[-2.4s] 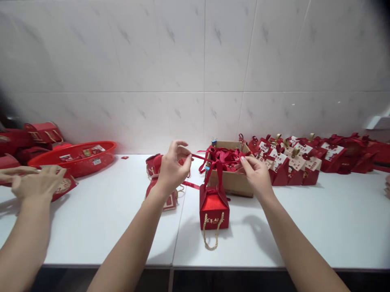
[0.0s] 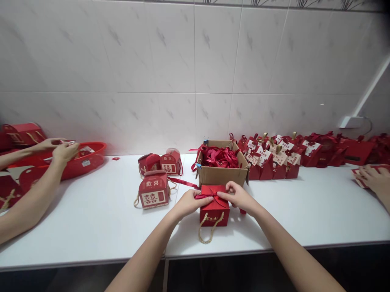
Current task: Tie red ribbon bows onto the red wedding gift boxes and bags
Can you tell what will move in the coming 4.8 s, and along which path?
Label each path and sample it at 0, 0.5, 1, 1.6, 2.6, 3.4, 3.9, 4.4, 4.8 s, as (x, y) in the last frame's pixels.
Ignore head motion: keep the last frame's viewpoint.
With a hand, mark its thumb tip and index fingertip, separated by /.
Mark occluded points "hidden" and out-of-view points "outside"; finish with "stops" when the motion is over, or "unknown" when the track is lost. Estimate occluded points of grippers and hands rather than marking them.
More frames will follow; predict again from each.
left hand: (214, 198)/(209, 204) (209, 189)/(196, 198) (205, 191)/(194, 199) (213, 188)/(209, 185) (203, 192)/(199, 200) (210, 170)/(212, 167) (212, 187)/(211, 192) (213, 193)/(212, 191) (211, 191)/(213, 192)
right hand: (218, 191)/(227, 193) (224, 197)/(234, 205) (231, 199)/(230, 203) (228, 189)/(221, 182) (218, 191)/(215, 193) (213, 194)/(215, 205) (215, 192)/(218, 190) (217, 191)/(214, 192) (216, 193)/(215, 194)

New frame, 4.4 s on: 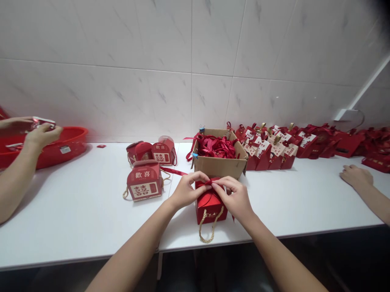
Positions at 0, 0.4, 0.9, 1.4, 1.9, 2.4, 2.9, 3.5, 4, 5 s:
red satin ribbon: (211, 183) (211, 184) (210, 184) (214, 188) (213, 189) (214, 190) (213, 190) (212, 192) stops
left hand: (210, 186)/(209, 184) (207, 184)/(209, 184) (206, 181)/(208, 178) (209, 188)/(210, 188) (206, 190)/(209, 190) (208, 190)/(209, 190) (209, 190)/(210, 190) (210, 191)/(208, 192) (209, 184)/(205, 190) (216, 187)/(202, 190)
right hand: (215, 184)/(211, 185) (213, 186)/(211, 187) (211, 185)/(210, 194) (217, 181)/(212, 187) (218, 184)/(211, 180) (226, 174)/(227, 190) (211, 183)/(212, 189) (213, 183)/(213, 190) (213, 185)/(215, 192) (217, 187)/(219, 195)

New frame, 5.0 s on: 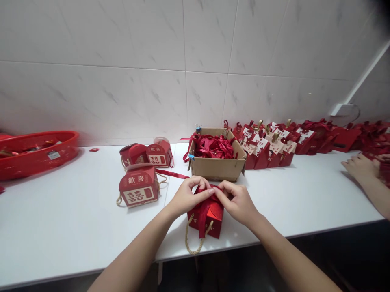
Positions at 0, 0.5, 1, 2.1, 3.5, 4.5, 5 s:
left hand: (215, 190)/(200, 194) (215, 192)/(200, 194) (214, 200)/(199, 199) (210, 184)/(203, 195) (210, 185)/(201, 196) (210, 193)/(192, 195) (210, 187)/(197, 195)
right hand: (215, 190)/(219, 198) (218, 187)/(221, 196) (223, 183)/(226, 192) (208, 199)/(213, 204) (222, 203)/(230, 200) (218, 191)/(231, 200) (219, 185)/(228, 191)

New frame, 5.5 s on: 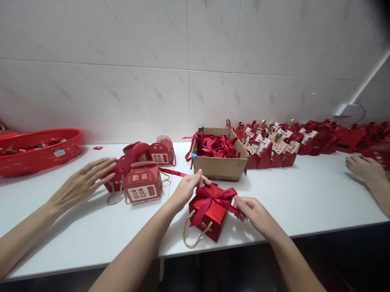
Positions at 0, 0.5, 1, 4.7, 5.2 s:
shiny red gift box with gold rope handle: (208, 214) (211, 214) (210, 214) (276, 149) (276, 149)
red satin ribbon: (213, 198) (215, 199) (213, 199) (275, 140) (275, 140)
red gift box with double-happiness label: (143, 183) (143, 183) (143, 183) (204, 189) (208, 188)
red satin ribbon: (173, 172) (173, 172) (173, 172) (179, 163) (212, 126)
left hand: (203, 170)/(199, 190) (209, 177)/(211, 187) (208, 176)/(210, 188) (171, 157)/(168, 162) (209, 133)/(208, 138)
right hand: (234, 197)/(239, 216) (225, 216)/(232, 230) (221, 235)/(233, 241) (213, 174)/(213, 189) (215, 130)/(208, 127)

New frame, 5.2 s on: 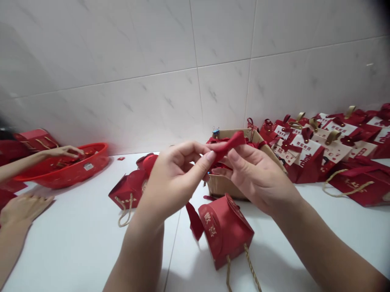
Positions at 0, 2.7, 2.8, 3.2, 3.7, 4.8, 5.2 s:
red satin ribbon: (222, 148) (270, 129) (282, 132) (315, 243) (277, 232) (275, 235) (244, 216)
left hand: (218, 155)/(219, 163) (164, 142)/(160, 142) (181, 143)/(176, 145) (223, 194)/(219, 195) (223, 203)/(218, 210) (237, 206)/(232, 215) (207, 160)/(210, 173)

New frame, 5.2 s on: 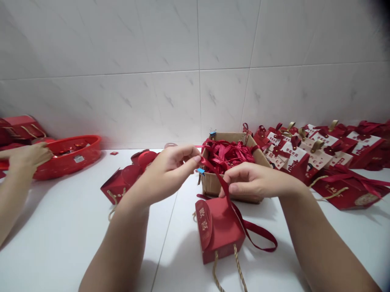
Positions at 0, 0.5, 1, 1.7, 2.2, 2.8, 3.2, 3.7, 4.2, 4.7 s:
red satin ribbon: (235, 209) (246, 200) (242, 220) (243, 219) (244, 221) (219, 207) (196, 212) (196, 218) (209, 213) (209, 213)
left hand: (205, 157)/(206, 170) (195, 204)/(213, 203) (189, 198)/(200, 202) (188, 197)/(198, 203) (194, 195)/(199, 195) (197, 184)/(193, 193) (176, 151)/(181, 161) (158, 138)/(163, 134) (156, 141)/(148, 117) (167, 142)/(155, 103)
right hand: (223, 196)/(223, 199) (260, 174)/(263, 185) (209, 202)/(223, 207) (207, 201)/(220, 209) (206, 200)/(217, 206) (227, 197)/(222, 193) (249, 275)/(247, 281) (268, 247)/(252, 234) (282, 212)/(280, 192) (297, 181)/(301, 175)

